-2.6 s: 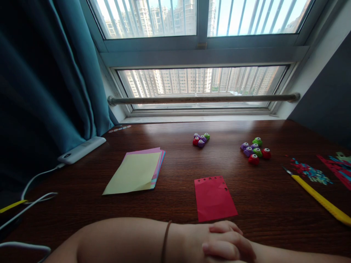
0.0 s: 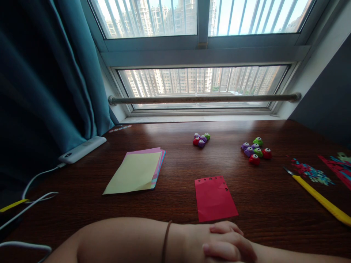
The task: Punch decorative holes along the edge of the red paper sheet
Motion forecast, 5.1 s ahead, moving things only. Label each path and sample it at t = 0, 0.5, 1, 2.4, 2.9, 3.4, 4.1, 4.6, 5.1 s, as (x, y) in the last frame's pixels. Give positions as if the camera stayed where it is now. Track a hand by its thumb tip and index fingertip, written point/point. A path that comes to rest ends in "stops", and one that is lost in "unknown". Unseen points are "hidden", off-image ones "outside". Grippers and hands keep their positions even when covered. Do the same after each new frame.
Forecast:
right hand: (235, 236)/(271, 255) (234, 236)/(270, 252) stops

